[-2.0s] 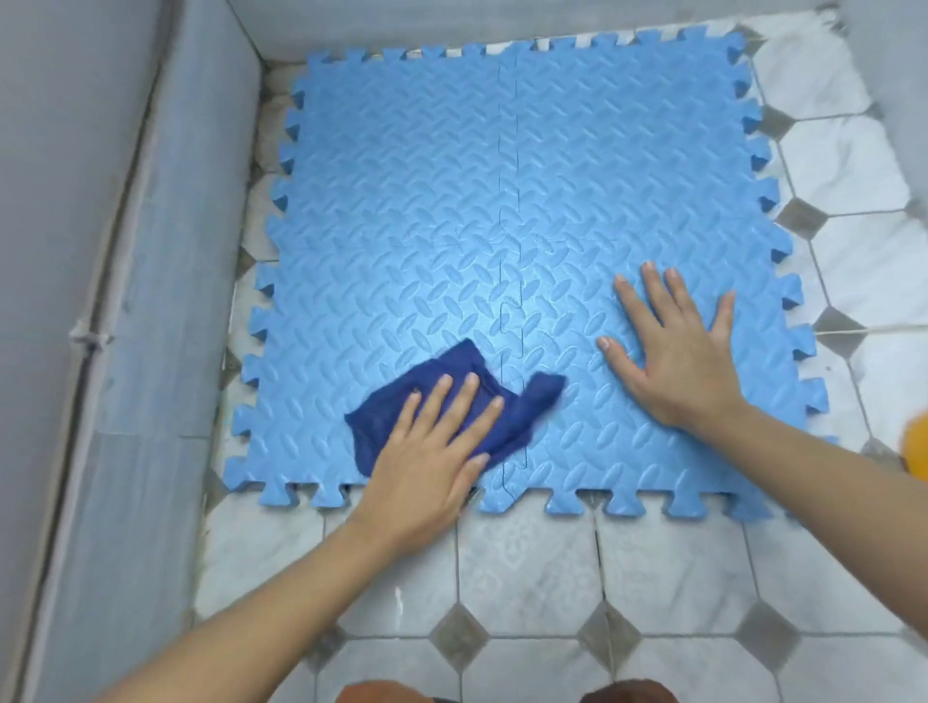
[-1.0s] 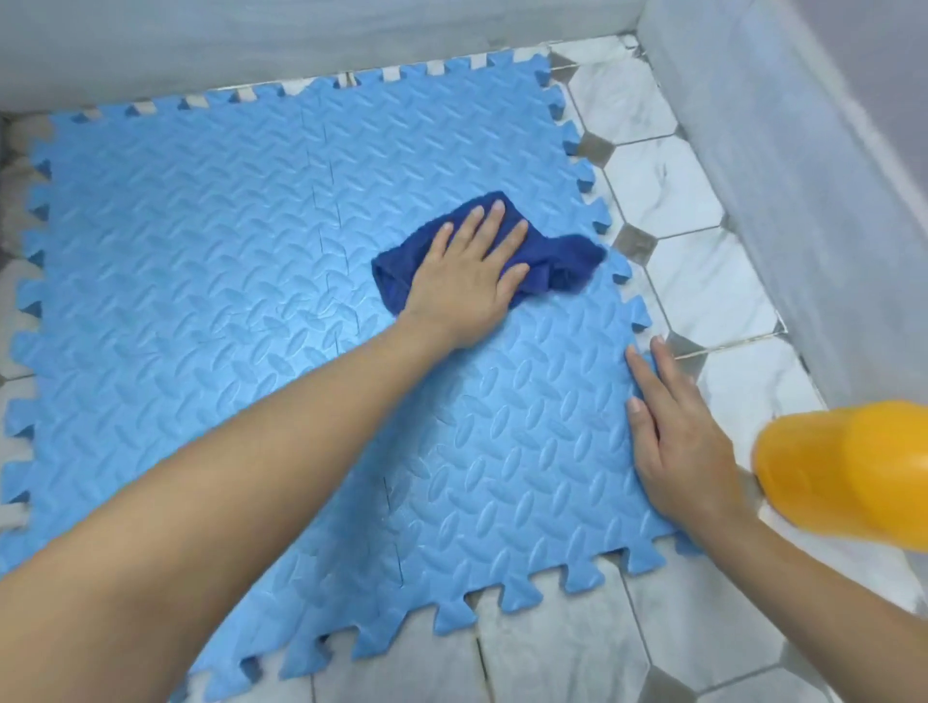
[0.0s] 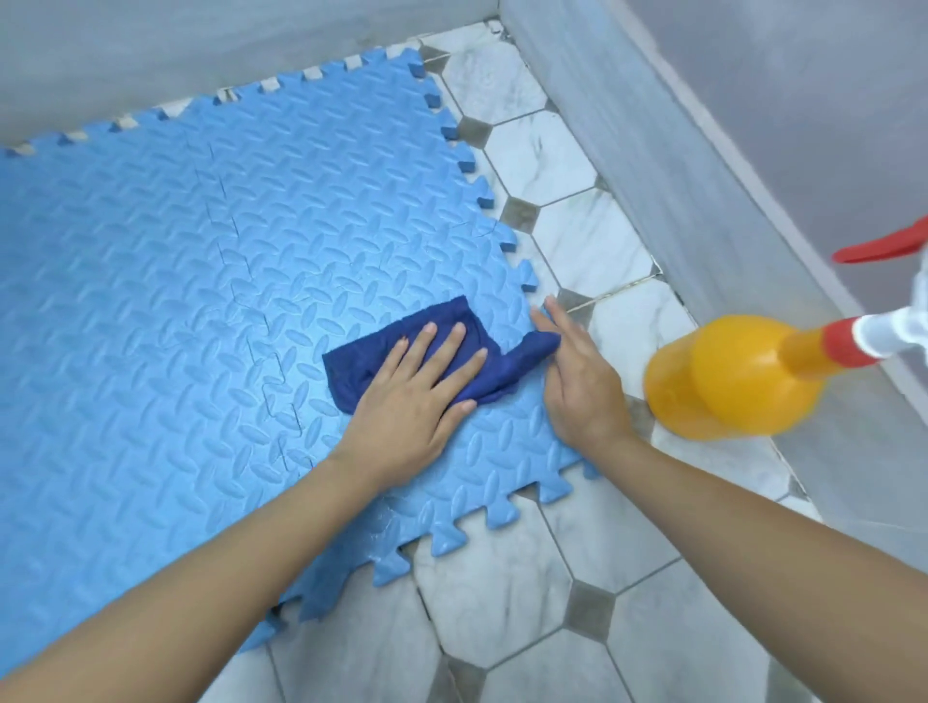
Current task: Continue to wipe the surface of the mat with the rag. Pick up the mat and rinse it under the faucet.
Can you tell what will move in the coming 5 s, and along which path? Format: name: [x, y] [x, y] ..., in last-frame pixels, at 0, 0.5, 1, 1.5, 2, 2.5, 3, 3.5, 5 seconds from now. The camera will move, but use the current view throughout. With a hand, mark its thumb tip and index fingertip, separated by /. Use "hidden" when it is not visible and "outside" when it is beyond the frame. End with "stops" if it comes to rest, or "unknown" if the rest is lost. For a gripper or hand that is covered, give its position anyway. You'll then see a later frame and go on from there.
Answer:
blue foam puzzle mat: [246, 290] [246, 290] [246, 290] [246, 290] [246, 290] [246, 290] [266, 323] [121, 109] outside
dark blue rag: [428, 359] [285, 391] [516, 376] [649, 507] [649, 507] [649, 507] [649, 507] hidden hidden
left hand: [467, 400]/[473, 357] [321, 429]/[310, 378] [501, 415]/[519, 418] [730, 504]/[693, 434] [300, 281]/[241, 216] [89, 329]/outside outside outside outside
right hand: [557, 358]/[538, 312] [533, 382]/[546, 332] [660, 493]/[683, 434] [816, 563]/[869, 518] [524, 320]/[566, 253] [403, 251]/[442, 203] [442, 190]/[508, 197] outside unknown

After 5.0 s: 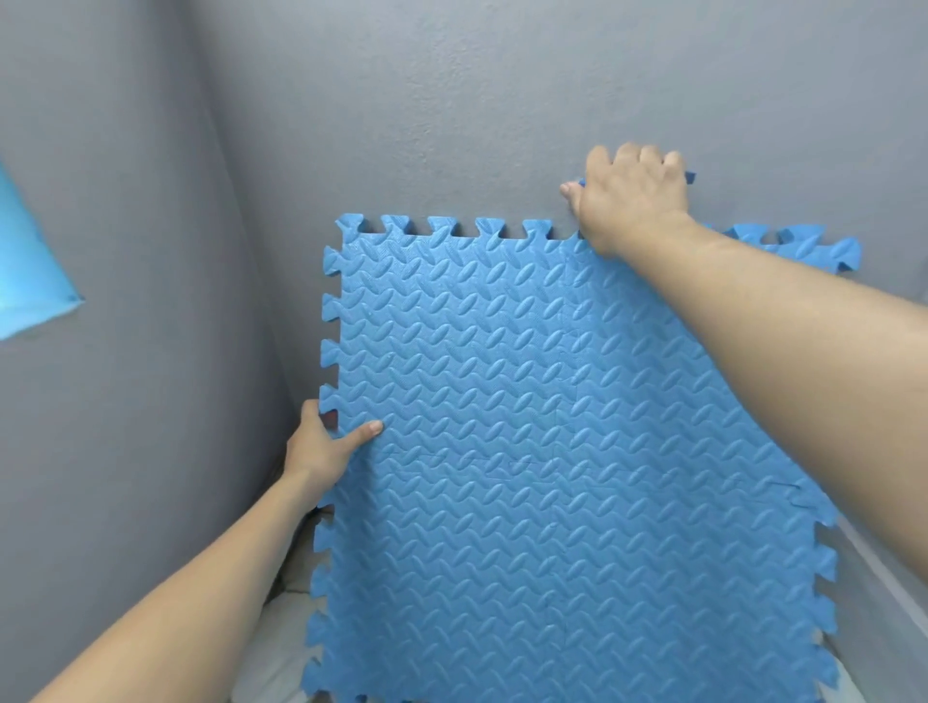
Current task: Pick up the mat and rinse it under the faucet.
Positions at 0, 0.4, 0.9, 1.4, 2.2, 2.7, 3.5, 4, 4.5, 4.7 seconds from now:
blue foam puzzle mat: [563, 475] [567, 481] [562, 465] [559, 475] [569, 487] [565, 495] [567, 496] [572, 492] [572, 524] [557, 587]
left hand: [383, 419]/[340, 404] [383, 420]/[338, 404] [388, 419]/[342, 401] [392, 419]/[340, 402] [429, 477]/[400, 404] [428, 478]/[390, 405] [431, 475]/[364, 399] [416, 459]/[330, 400] [414, 483]/[350, 457] [374, 545]/[310, 539]
right hand: [574, 176]/[611, 165] [561, 205]/[602, 147] [431, 429]/[435, 378] [596, 480]/[634, 425] [609, 396]/[639, 335] outside/[563, 661] [650, 265]/[670, 158] [727, 365]/[837, 327] [789, 498]/[864, 503] [828, 542]/[894, 565]

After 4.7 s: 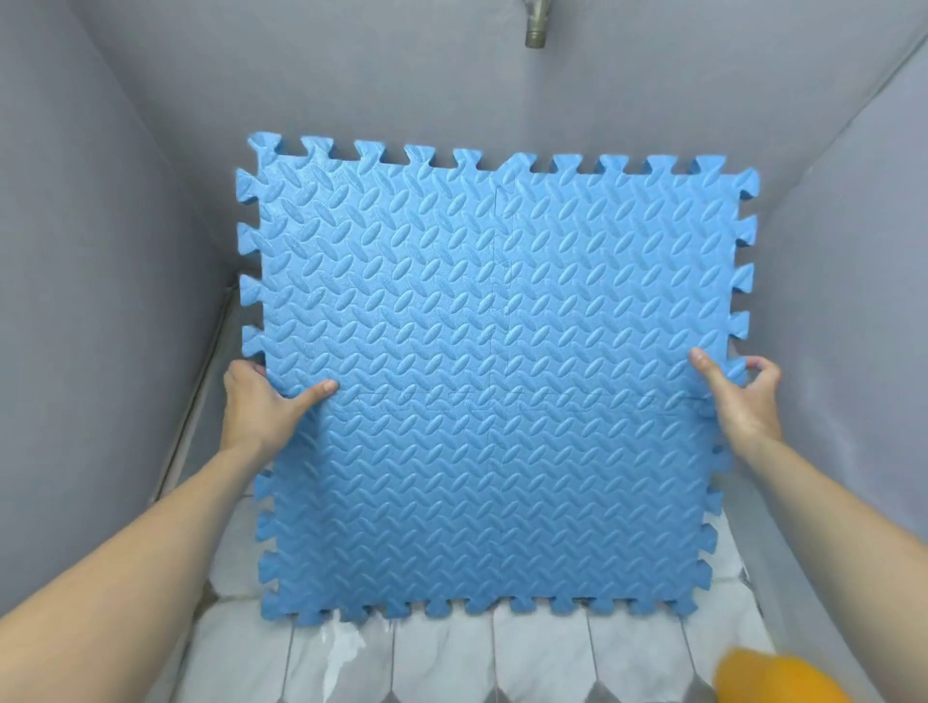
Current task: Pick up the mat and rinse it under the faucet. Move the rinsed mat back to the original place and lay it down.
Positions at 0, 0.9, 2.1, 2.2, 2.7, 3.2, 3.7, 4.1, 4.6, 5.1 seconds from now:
blue foam puzzle mat: [493, 399] [448, 70] hidden hidden hidden hidden hidden outside outside outside

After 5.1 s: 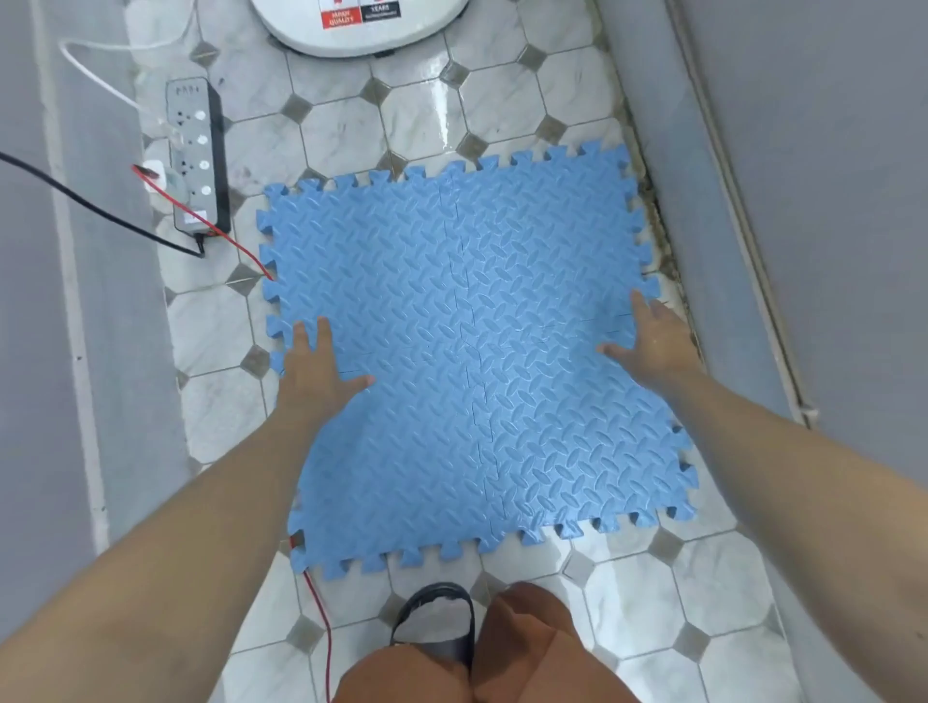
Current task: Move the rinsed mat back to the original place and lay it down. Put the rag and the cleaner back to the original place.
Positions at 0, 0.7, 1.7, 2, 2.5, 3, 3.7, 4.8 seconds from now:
blue foam puzzle mat: [476, 355] [497, 368] [497, 368] [497, 368] [497, 368] [497, 368] hidden hidden

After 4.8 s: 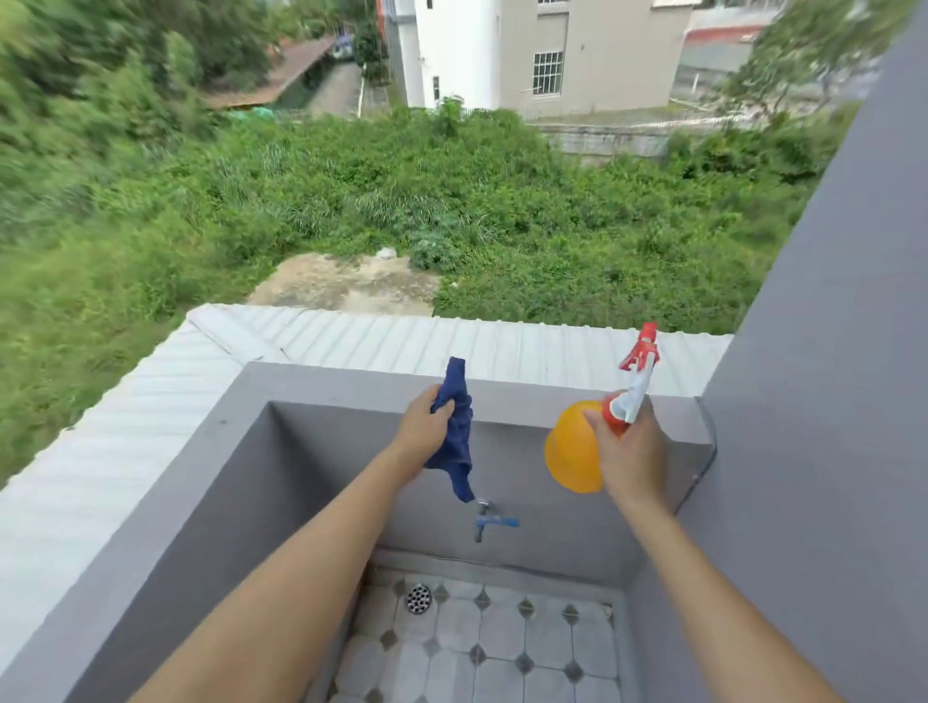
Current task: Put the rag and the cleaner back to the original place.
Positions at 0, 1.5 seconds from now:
dark blue rag: [452, 431] [450, 383]
orange spray bottle: [587, 442] [555, 377]
left hand: [448, 405]/[462, 399] [459, 384]/[444, 358]
right hand: [591, 410]/[606, 406] [555, 351]/[586, 347]

